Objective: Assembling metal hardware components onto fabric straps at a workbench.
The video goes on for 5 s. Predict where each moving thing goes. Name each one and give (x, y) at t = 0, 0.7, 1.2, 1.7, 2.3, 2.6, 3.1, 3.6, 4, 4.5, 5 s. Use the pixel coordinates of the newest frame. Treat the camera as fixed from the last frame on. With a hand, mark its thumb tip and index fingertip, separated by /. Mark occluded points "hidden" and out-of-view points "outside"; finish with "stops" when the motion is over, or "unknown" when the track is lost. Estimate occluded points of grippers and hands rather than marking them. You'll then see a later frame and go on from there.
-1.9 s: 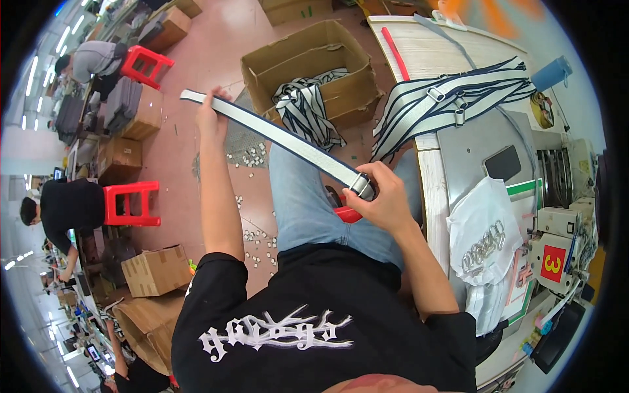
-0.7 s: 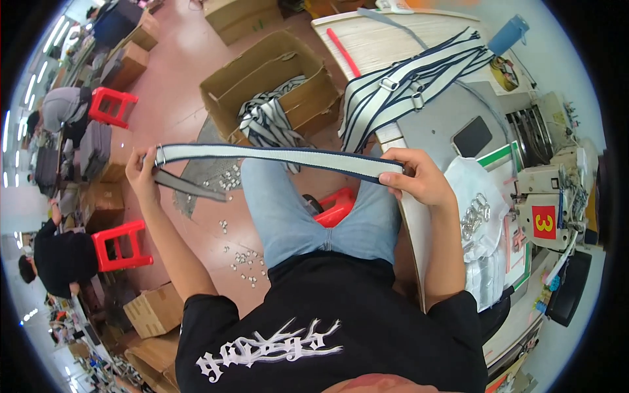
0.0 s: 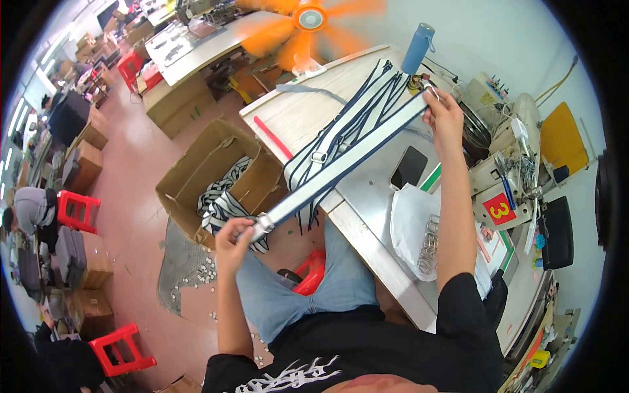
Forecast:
white strap with navy edges and metal buckle: hidden hidden (223, 212) (224, 210) (232, 230) (217, 234) (277, 248) (278, 255) (263, 249) (245, 267) (255, 296)
left hand: (251, 231)/(249, 225) (275, 245)/(276, 234) (231, 218)/(228, 213) (229, 216)/(229, 205) (212, 205)/(204, 182) (144, 202)/(133, 188) (265, 255)/(271, 231) (287, 269)/(285, 245) (262, 248)/(266, 226) (195, 228)/(206, 217) (140, 242)/(145, 233)
right hand: (425, 93)/(427, 89) (371, 103)/(374, 106) (350, 248)/(349, 247) (347, 245)/(349, 245) (264, 267)/(258, 258) (281, 251)/(274, 251) (283, 249)/(266, 234) (287, 224)/(267, 217) (288, 227)/(279, 224) (273, 285)/(274, 284) (346, 342)/(324, 346)

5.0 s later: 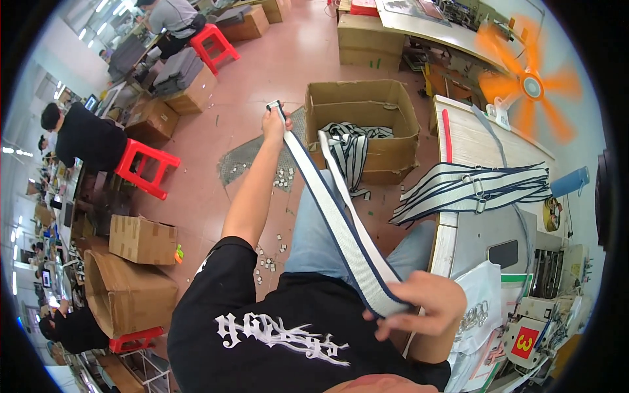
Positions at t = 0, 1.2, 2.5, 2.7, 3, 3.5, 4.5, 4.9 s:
white strap with navy edges and metal buckle: (339, 226) (419, 208) (364, 153) (350, 147) (307, 128) (376, 198) (382, 215) (397, 232)
left hand: (274, 105)/(282, 103) (410, 187)/(423, 162) (349, 74)/(363, 67) (325, 49)/(338, 42) (232, 19)/(245, 8) (387, 157)/(403, 153) (401, 172)/(404, 173) (403, 247)/(405, 230)
right hand: (394, 322)/(374, 310) (432, 209)/(434, 198) (358, 222)/(354, 209) (354, 229)/(346, 226) (359, 240)/(353, 235) (389, 217)/(399, 207) (397, 264)/(395, 245) (417, 245)/(417, 250)

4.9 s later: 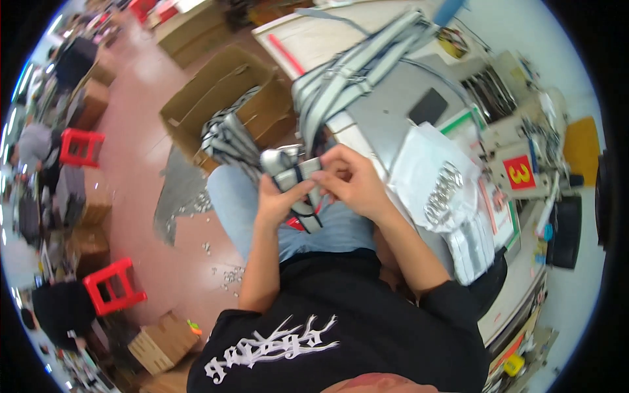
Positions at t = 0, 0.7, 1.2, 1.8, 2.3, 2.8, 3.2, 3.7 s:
white strap with navy edges and metal buckle: (293, 177) (300, 184) (329, 184) (310, 178) (314, 177) (314, 185) (312, 182) (316, 185)
rectangular metal ring: hidden (440, 178) (364, 165) (337, 179) (337, 178) (343, 193) (341, 190) (346, 192)
white plastic bag of metal rings: (435, 181) (435, 181) (435, 181) (435, 181) (435, 181) (444, 169) (429, 180) (433, 164)
left hand: (312, 184)/(303, 167) (312, 186)/(303, 167) (344, 190)/(337, 180) (329, 186)/(323, 174) (329, 189)/(321, 174) (329, 197)/(326, 184) (326, 193)/(322, 179) (331, 196)/(327, 184)
right hand: (318, 174)/(324, 177) (442, 176)/(445, 174) (379, 167)/(380, 163) (341, 191)/(344, 176) (345, 188)/(344, 178) (395, 178)/(395, 171) (455, 213)/(467, 199) (412, 193)/(416, 173)

